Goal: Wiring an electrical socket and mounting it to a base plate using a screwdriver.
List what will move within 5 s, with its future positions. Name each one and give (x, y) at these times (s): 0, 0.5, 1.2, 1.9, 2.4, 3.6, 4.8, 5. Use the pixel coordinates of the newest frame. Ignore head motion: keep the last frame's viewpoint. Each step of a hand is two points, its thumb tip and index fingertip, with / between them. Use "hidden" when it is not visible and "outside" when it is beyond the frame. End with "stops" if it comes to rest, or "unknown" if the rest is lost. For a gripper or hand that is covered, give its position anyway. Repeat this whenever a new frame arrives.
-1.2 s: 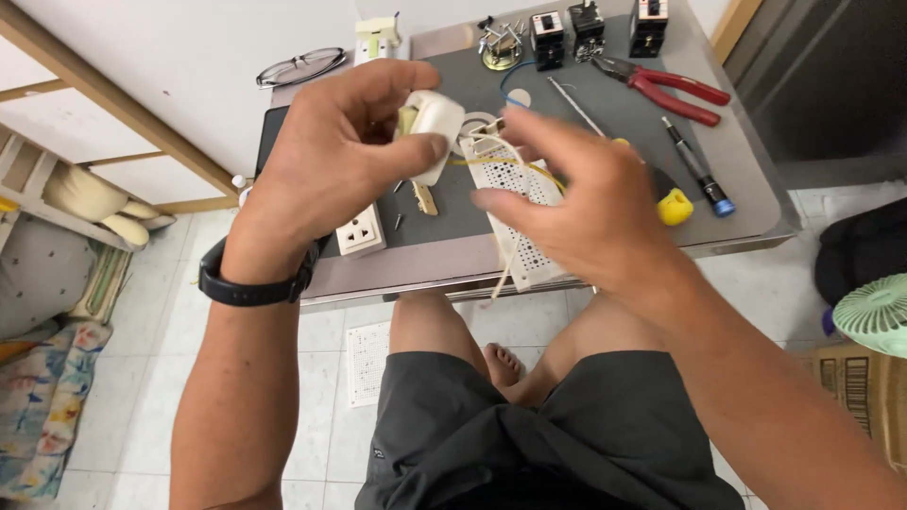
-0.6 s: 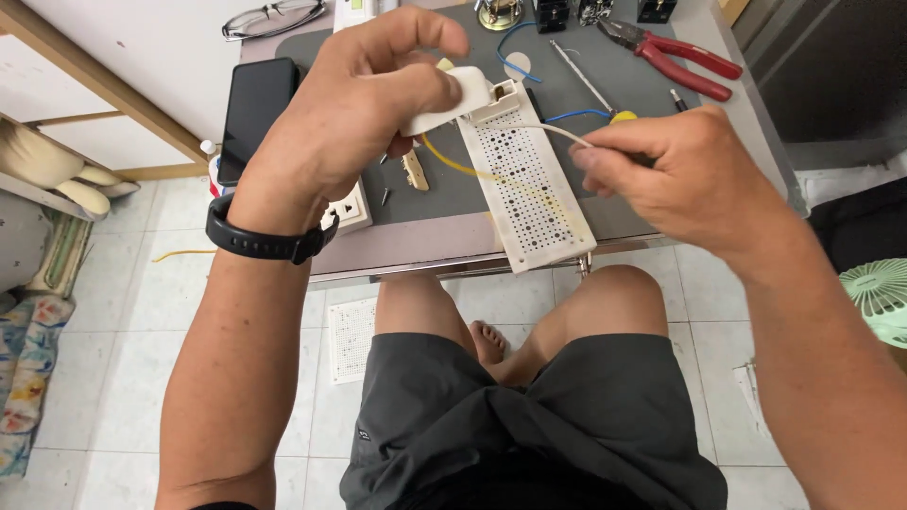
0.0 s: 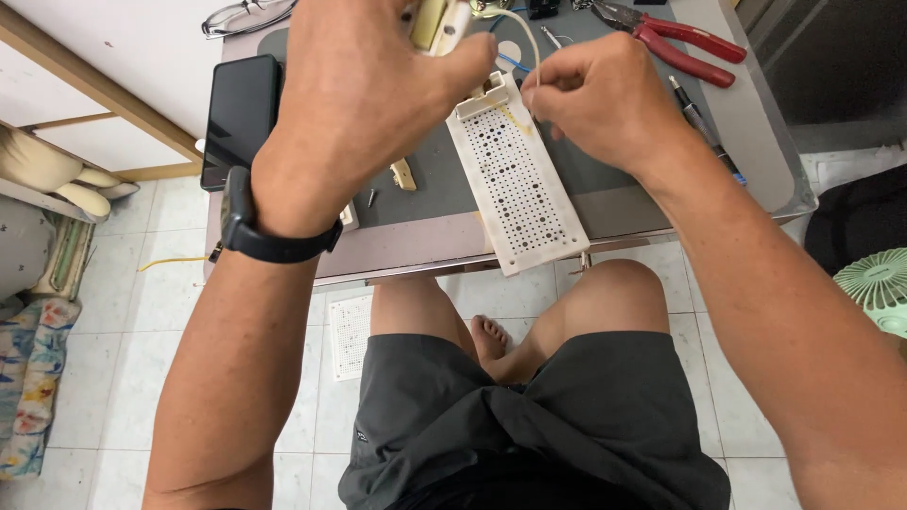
white switch with yellow and white wires: (437, 25) (440, 33) (422, 53) (483, 54) hidden (423, 151) (453, 195) (458, 199)
white perforated base plate with fuse holder: (516, 174) (516, 174) (516, 174) (516, 174) (516, 174) (522, 173) (529, 216) (538, 212)
left hand: (470, 43)/(390, 40) (458, 31)/outside (458, 62)/(432, 16) (505, 60)/(480, 32) unknown
right hand: (536, 95)/(528, 111) (526, 103)/(523, 124) (517, 118)/(538, 140) (482, 121)/(510, 120) (517, 116)/(538, 120) (554, 279)/(537, 250) (556, 328)/(530, 298) (570, 329)/(543, 286)

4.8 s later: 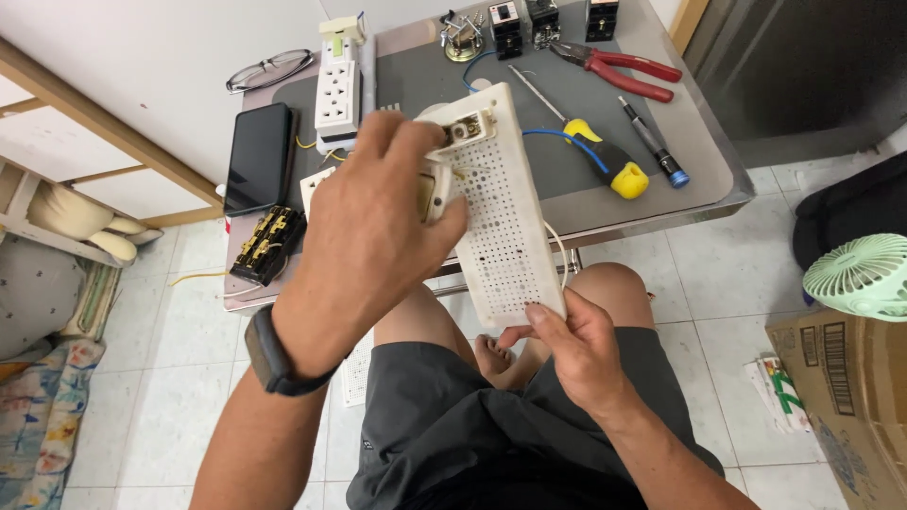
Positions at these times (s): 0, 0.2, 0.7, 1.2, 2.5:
white switch with yellow and white wires: (432, 190) (435, 191) (414, 227) (407, 236) (388, 215)
white perforated base plate with fuse holder: (499, 208) (506, 204) (500, 215) (494, 217) (499, 244)
left hand: (459, 205)/(444, 145) (469, 215)/(433, 155) (423, 213)/(402, 155) (425, 235)/(414, 172) (406, 197)/(391, 164)
right hand: (534, 308)/(512, 287) (545, 308)/(522, 276) (538, 320)/(517, 292) (530, 329)/(511, 305) (534, 360)/(524, 364)

